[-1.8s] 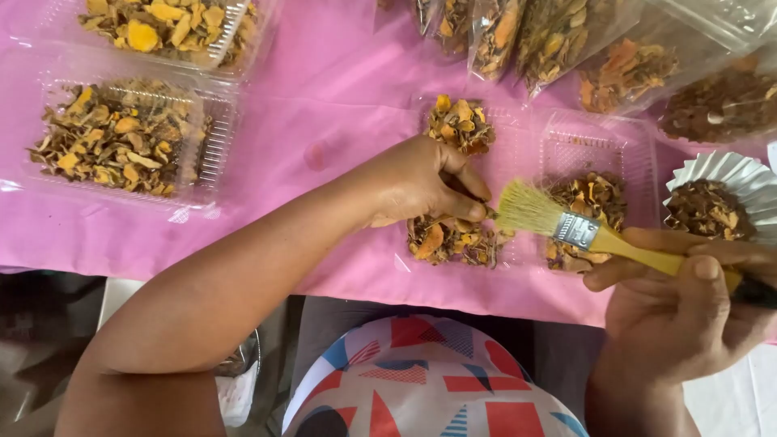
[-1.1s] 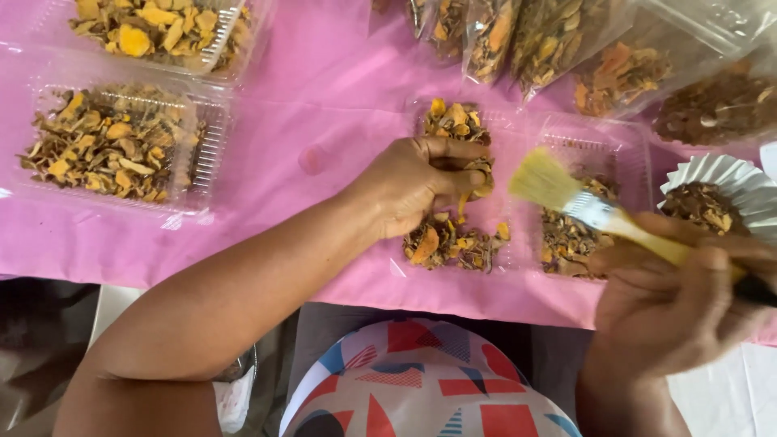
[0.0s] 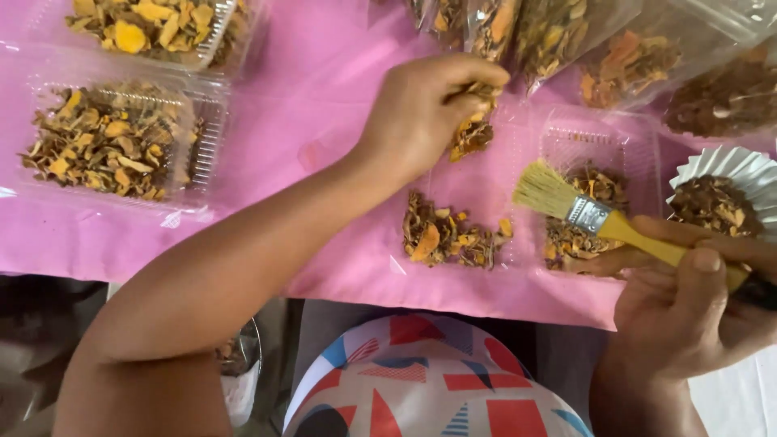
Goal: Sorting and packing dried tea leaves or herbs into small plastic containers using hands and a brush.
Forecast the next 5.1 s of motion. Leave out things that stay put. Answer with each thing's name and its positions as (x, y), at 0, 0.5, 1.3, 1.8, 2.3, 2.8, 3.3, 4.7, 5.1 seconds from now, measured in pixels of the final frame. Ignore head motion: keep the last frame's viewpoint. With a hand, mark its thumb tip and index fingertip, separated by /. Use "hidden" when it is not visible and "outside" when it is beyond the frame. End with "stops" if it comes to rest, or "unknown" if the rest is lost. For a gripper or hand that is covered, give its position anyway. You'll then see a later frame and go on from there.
yellow-handled paintbrush: (625, 231) (632, 234) (610, 222) (605, 222) (607, 223) (626, 228) (627, 233) (596, 246) (607, 233)
left hand: (485, 105)/(504, 78) (486, 152)/(501, 135) (467, 247)/(468, 241) (455, 262)/(456, 247) (451, 257)/(459, 262) (441, 230)/(447, 248) (465, 237)/(459, 221) (471, 191)/(485, 162) (469, 194)/(489, 150)
right hand: (708, 239)/(697, 247) (696, 243)/(691, 240) (657, 228)/(650, 223) (654, 233)/(653, 231) (655, 234)/(653, 228) (684, 243)/(686, 239) (685, 248)/(684, 245) (660, 249)/(648, 254) (686, 239)/(682, 234)

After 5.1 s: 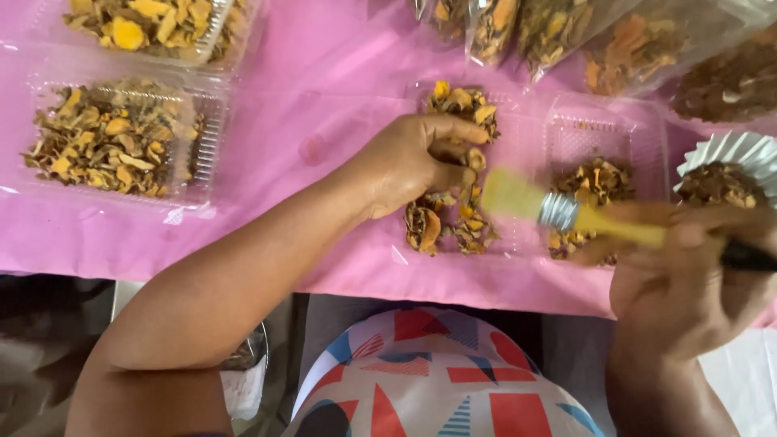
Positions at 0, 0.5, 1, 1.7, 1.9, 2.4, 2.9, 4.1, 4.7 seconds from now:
yellow-handled paintbrush: (607, 223) (596, 199) (621, 216) (630, 206) (642, 210) (658, 204) (633, 183) (615, 187) (616, 188)
handful of dried herb pieces: (471, 163) (473, 155) (474, 139) (491, 78) (514, 89) hidden hidden hidden hidden
left hand: (467, 187)/(486, 142) (463, 189)/(494, 119) (465, 162)/(476, 105) (493, 88)/(506, 63) (506, 87)/(515, 109) (534, 115)/(519, 109) (540, 101)/(525, 95) (449, 238)/(454, 251) (432, 239)/(424, 252)
right hand: (688, 227)/(684, 222) (671, 201)/(667, 211) (702, 229)/(712, 224) (700, 221)/(716, 212) (705, 219)/(727, 215) (739, 227)/(752, 215) (707, 190)/(732, 188) (668, 188)/(670, 186) (667, 189)/(673, 189)

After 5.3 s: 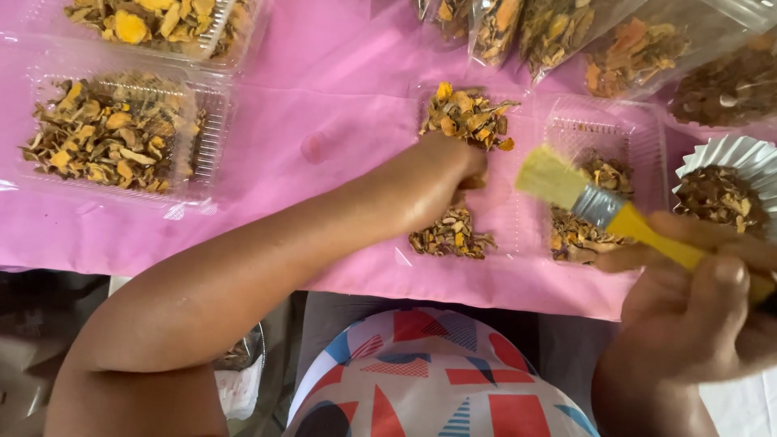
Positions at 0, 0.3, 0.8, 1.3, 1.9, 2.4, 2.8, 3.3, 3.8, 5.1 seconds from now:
yellow-handled paintbrush: (639, 227) (593, 228) (587, 241) (622, 237) (628, 221) (617, 219) (615, 228) (416, 332) (643, 257) (653, 223)
handful of dried herb pieces: hidden (468, 195) (463, 187) (473, 142) (522, 97) hidden hidden hidden hidden hidden
left hand: (451, 186)/(459, 209) (476, 177)/(484, 203) (435, 188)/(501, 173) (489, 170)/(492, 128) (505, 111)/(507, 123) (464, 190)/(464, 198) (453, 253)/(453, 240) (451, 235)/(427, 236) (476, 209)/(480, 234) (506, 96)/(509, 104)
right hand: (737, 256)/(715, 245) (657, 238)/(656, 230) (658, 256)/(629, 257) (713, 259)/(649, 247) (693, 221)/(686, 230) (665, 215)/(634, 205) (653, 244)/(649, 247) (421, 364)/(435, 315) (699, 351)/(648, 316) (742, 229)/(711, 232)

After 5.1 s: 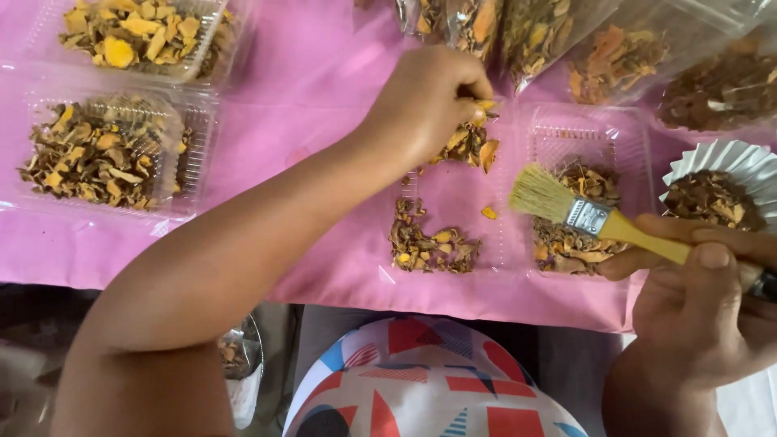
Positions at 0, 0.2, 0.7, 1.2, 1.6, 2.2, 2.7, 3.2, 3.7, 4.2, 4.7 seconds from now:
yellow-handled paintbrush: (631, 233) (639, 229) (624, 221) (614, 212) (612, 213) (611, 214) (607, 219) (609, 222) (565, 254) (610, 215) (593, 222)
handful of dried herb pieces: hidden hidden hidden hidden hidden hidden hidden hidden (439, 200) (459, 129) hidden
left hand: (483, 107)/(486, 115) (442, 118)/(455, 130) (470, 217)/(485, 210) (442, 267)/(471, 273) (429, 276)/(445, 287) (431, 271)/(443, 286) (409, 269)/(404, 283) (389, 256)/(419, 245) (450, 203)/(465, 191) (461, 150)/(472, 135) (439, 125)/(494, 105)
right hand: (718, 240)/(690, 242) (727, 246)/(703, 244) (686, 224)/(667, 221) (659, 209)/(625, 199) (660, 217)/(638, 206) (652, 223)/(651, 213) (647, 228)/(628, 208) (652, 227)/(627, 203) (635, 263)/(631, 253) (687, 226)/(693, 214) (644, 223)/(646, 218)

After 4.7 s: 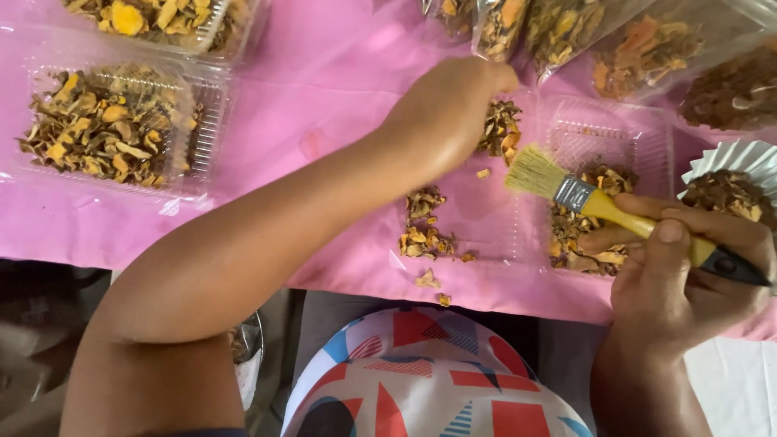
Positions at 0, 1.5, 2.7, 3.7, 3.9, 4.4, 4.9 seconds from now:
yellow-handled paintbrush: (619, 215) (614, 297) (595, 214) (597, 215) (595, 214) (593, 217) (626, 218)
left hand: (460, 109)/(518, 91) (455, 256)/(466, 252) (416, 238)/(430, 251) (414, 241)/(422, 266) (414, 246)/(424, 263) (417, 242)/(414, 269) (438, 232)/(450, 251)
right hand: (675, 217)/(674, 213) (648, 303)/(673, 309) (628, 222)/(616, 211) (623, 223)/(611, 209) (623, 224)/(618, 211) (621, 220)/(603, 210) (695, 226)/(660, 217)

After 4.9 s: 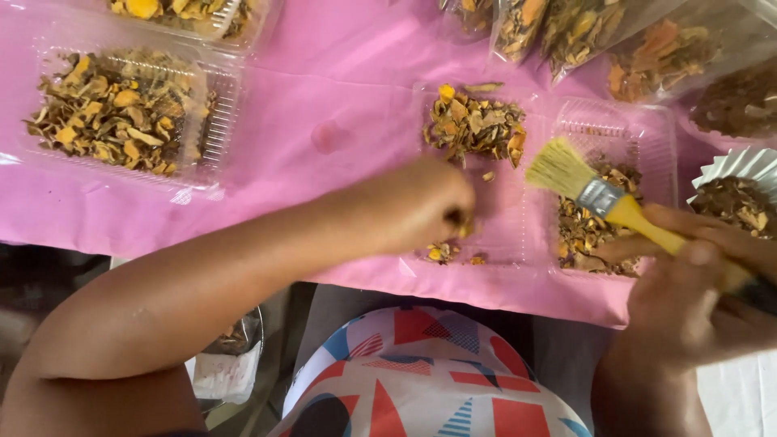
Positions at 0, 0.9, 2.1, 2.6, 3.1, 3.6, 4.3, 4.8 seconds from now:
yellow-handled paintbrush: (639, 221) (654, 195) (538, 243) (540, 198) (509, 196) (523, 203) (543, 227) (562, 210)
open clear plastic clamshell container: (539, 181) (539, 181) (539, 181) (539, 181) (531, 179) (529, 175) (524, 168) (516, 179)
handful of dried herb pieces: (461, 223) (502, 111) hidden hidden hidden hidden hidden hidden
left hand: (448, 230)/(460, 249) (499, 121)/(505, 105) (384, 227)/(406, 239) (382, 318)/(419, 293) (387, 326)/(429, 290) (409, 342)/(441, 296) (389, 260)/(412, 246) (401, 272)/(423, 258)
right hand: (709, 231)/(673, 221) (733, 208)/(714, 205) (580, 234)/(558, 227) (560, 190)/(560, 189) (528, 181)/(523, 178) (543, 189)/(536, 192) (567, 214)/(545, 206) (574, 206)/(541, 193)

